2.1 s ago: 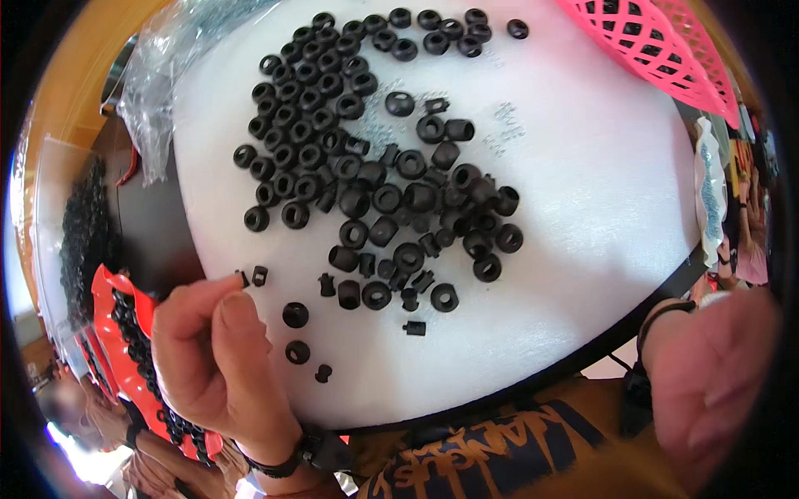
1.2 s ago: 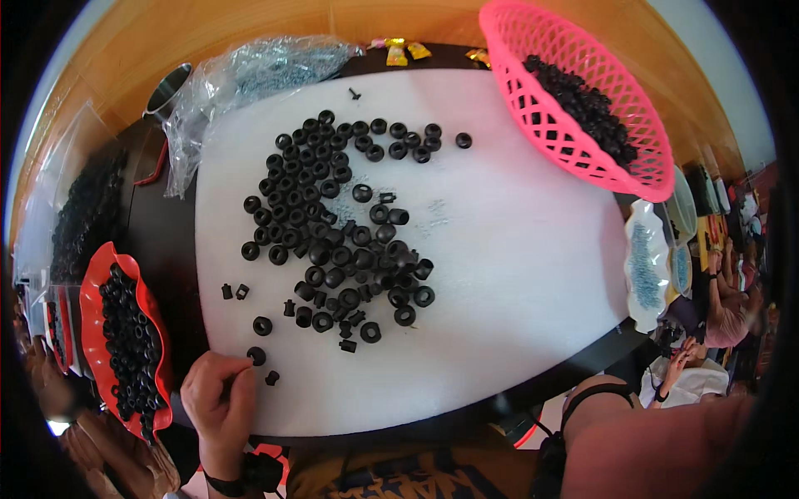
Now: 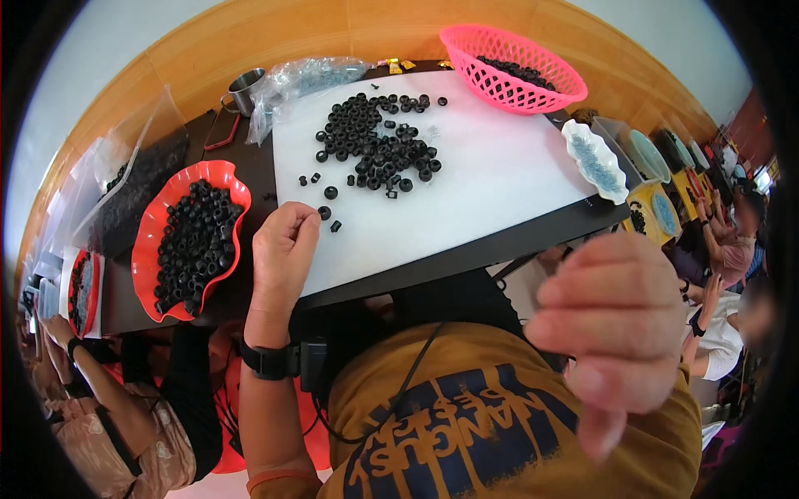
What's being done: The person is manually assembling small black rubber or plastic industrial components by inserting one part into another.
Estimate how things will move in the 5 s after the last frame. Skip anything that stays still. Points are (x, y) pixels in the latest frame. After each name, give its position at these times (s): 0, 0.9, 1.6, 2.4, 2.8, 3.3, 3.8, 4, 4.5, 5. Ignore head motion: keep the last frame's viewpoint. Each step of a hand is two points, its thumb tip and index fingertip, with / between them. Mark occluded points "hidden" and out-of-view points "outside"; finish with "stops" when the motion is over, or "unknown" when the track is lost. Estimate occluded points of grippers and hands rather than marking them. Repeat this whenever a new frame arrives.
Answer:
round black plastic shell: (331, 192) (331, 192) (331, 192) (331, 192) (331, 195) (382, 160) (416, 158) stops
black plastic plunger insert: (336, 226) (348, 212) (385, 190) (385, 190) (385, 190) hidden hidden hidden hidden hidden
left hand: (313, 220)/(314, 221) (348, 239)/(337, 234) (376, 243)/(374, 224) (303, 187)/(301, 184) (326, 208)/(329, 191) (378, 184)/(379, 146) (393, 187)/(411, 147) (396, 198)/(399, 149) (398, 190)/(401, 154) (392, 190)/(399, 154)
right hand: (575, 457)/(565, 365) (411, 256)/(413, 242) (408, 253)/(410, 247) (405, 245)/(413, 234) (395, 237)/(396, 225) (417, 158)/(411, 157) (425, 160)/(416, 159) (427, 163)/(420, 155) (427, 167)/(418, 144) (426, 170)/(418, 137)

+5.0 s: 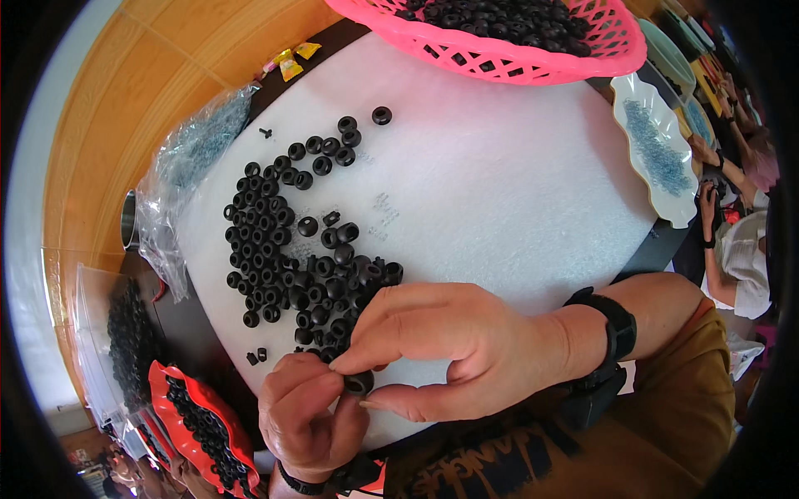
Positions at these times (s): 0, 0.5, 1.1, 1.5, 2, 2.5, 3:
round black plastic shell: (358, 382) (354, 373) (356, 380) (394, 434) (386, 411) (379, 386) (372, 360)
left hand: (351, 388)/(330, 377) (348, 380)/(326, 367) (352, 387)/(333, 366) (310, 422)/(301, 398) (378, 238)/(368, 231) (379, 220)/(374, 218) (303, 335)/(293, 324)
right hand: (381, 395)/(341, 368) (374, 391)/(349, 368) (378, 397)/(351, 368) (401, 435)/(392, 415) (426, 483)/(428, 451) (423, 477)/(423, 443) (379, 384)/(379, 358)

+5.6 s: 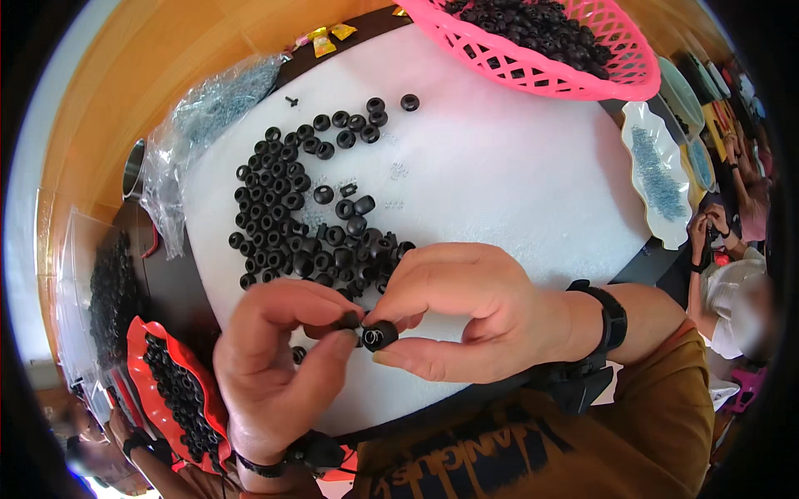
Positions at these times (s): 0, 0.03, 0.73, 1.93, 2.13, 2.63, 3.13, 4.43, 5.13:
black plastic plunger insert: (347, 323) (354, 323) (334, 324) (354, 322) (358, 327) (360, 331) (361, 331) hidden hidden
left hand: (342, 339)/(323, 306) (350, 338)/(331, 304) (355, 335)/(341, 294) (350, 333)/(341, 307) (353, 335)/(340, 307) (348, 343)/(344, 313) (361, 351)/(356, 302) (383, 333)/(359, 299) (393, 338)/(372, 297)
right hand: (394, 355)/(395, 332) (394, 355)/(395, 332) (395, 350)/(379, 316) (391, 345)/(388, 319) (388, 348)/(382, 321) (387, 353)/(398, 326) (385, 353)/(397, 334) (390, 326)/(367, 341) (391, 316)/(380, 346)

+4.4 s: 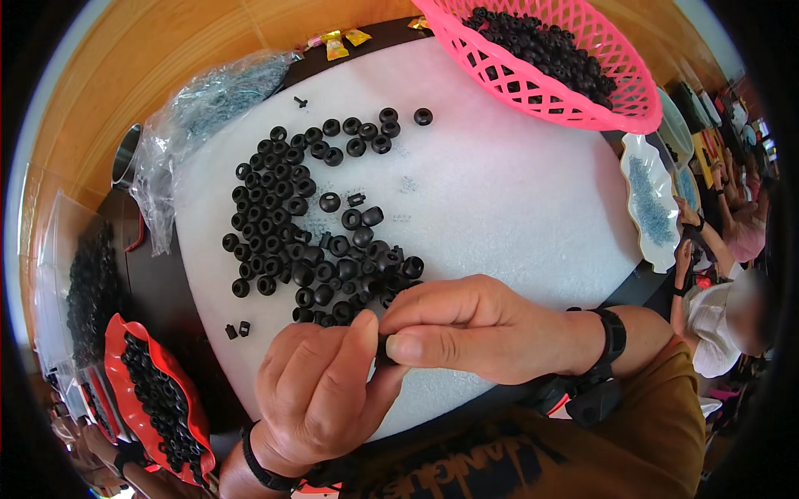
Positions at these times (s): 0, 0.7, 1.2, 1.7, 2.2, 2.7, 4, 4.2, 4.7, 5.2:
round black plastic shell: (386, 352) (399, 358) (399, 360) (387, 360) (385, 354) (387, 364) (388, 353) (391, 358) (377, 347) (385, 357)
left hand: (385, 349)/(368, 315) (396, 355)/(381, 314) (397, 359)/(380, 318) (396, 358)/(372, 312) (390, 352)/(364, 306) (387, 356)/(366, 320) (399, 354)/(383, 299) (404, 353)/(383, 298) (384, 345)/(363, 299) (393, 346)/(363, 310)
right hand: (404, 344)/(375, 359) (404, 334)/(388, 364) (408, 336)/(386, 367) (400, 341)/(379, 370) (400, 355)/(401, 382) (402, 364)/(406, 390) (404, 334)/(361, 345) (406, 339)/(358, 348) (391, 356)/(361, 360) (402, 373)/(382, 380)

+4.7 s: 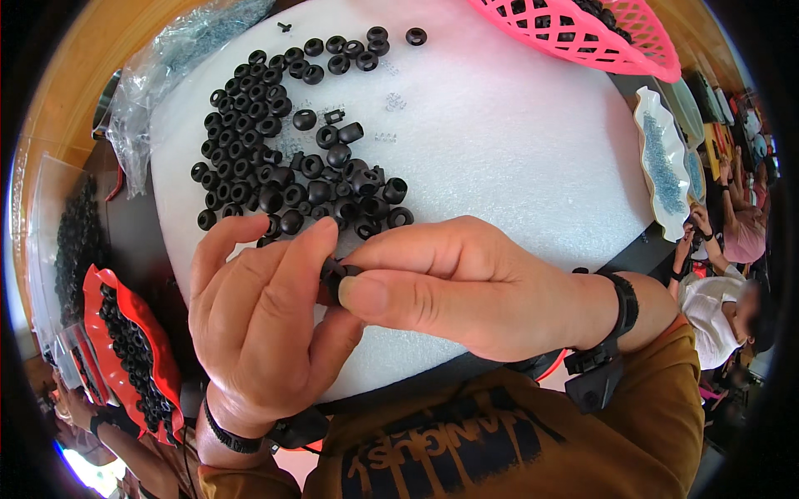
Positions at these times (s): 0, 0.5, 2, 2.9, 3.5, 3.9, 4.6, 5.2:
round black plastic shell: (346, 283) (354, 296) (362, 311) (368, 296) (356, 289) (353, 285) (355, 282) (352, 276)
black plastic plunger insert: (331, 277) (342, 294) (341, 306) (344, 294) hidden hidden hidden hidden
left hand: (356, 283)/(329, 221) (365, 283)/(327, 233) (364, 302)/(336, 235) (327, 282)/(331, 223) (361, 278)/(324, 219) (348, 283)/(337, 231) (357, 285)/(340, 236) (368, 275)/(344, 222)
right hand: (360, 294)/(328, 300) (372, 316)/(351, 325) (370, 332)/(379, 313) (366, 337)/(363, 271) (368, 307)/(363, 302) (365, 298)/(362, 306) (371, 301)/(346, 291) (374, 263)/(350, 290)

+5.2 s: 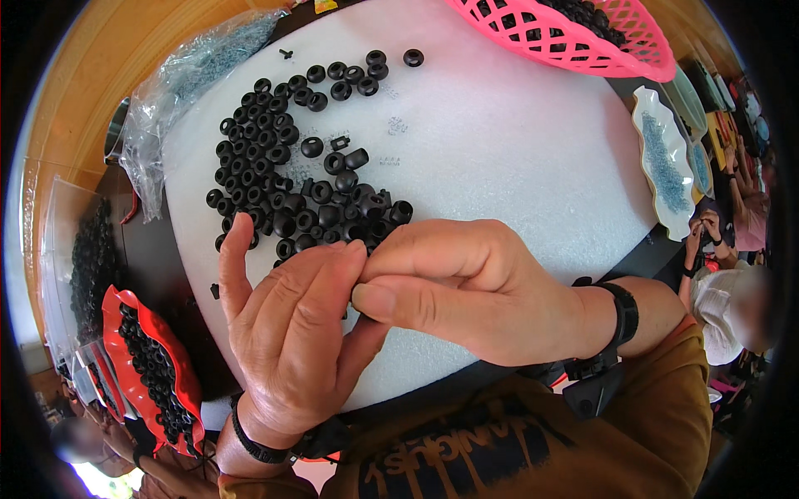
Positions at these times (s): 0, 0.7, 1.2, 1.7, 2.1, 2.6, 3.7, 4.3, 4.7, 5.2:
round black plastic shell: (361, 297) (355, 301) (350, 304) (362, 307) (364, 304) (364, 308) (362, 309) (363, 310) (369, 300) (402, 392)
left hand: (377, 294)/(351, 247) (375, 297)/(355, 246) (368, 307)/(341, 259) (364, 310)/(337, 261) (362, 307)/(332, 241) (335, 319)/(340, 269) (366, 304)/(326, 252) (367, 300)/(342, 267) (363, 300)/(345, 264) (397, 380)/(377, 370)
right hand: (380, 286)/(359, 309) (377, 298)/(363, 311) (376, 304)/(361, 318) (379, 312)/(367, 342) (377, 305)/(375, 329) (373, 313)/(375, 321) (381, 334)/(355, 306) (374, 321)/(375, 328) (377, 314)/(379, 334) (424, 394)/(395, 430)

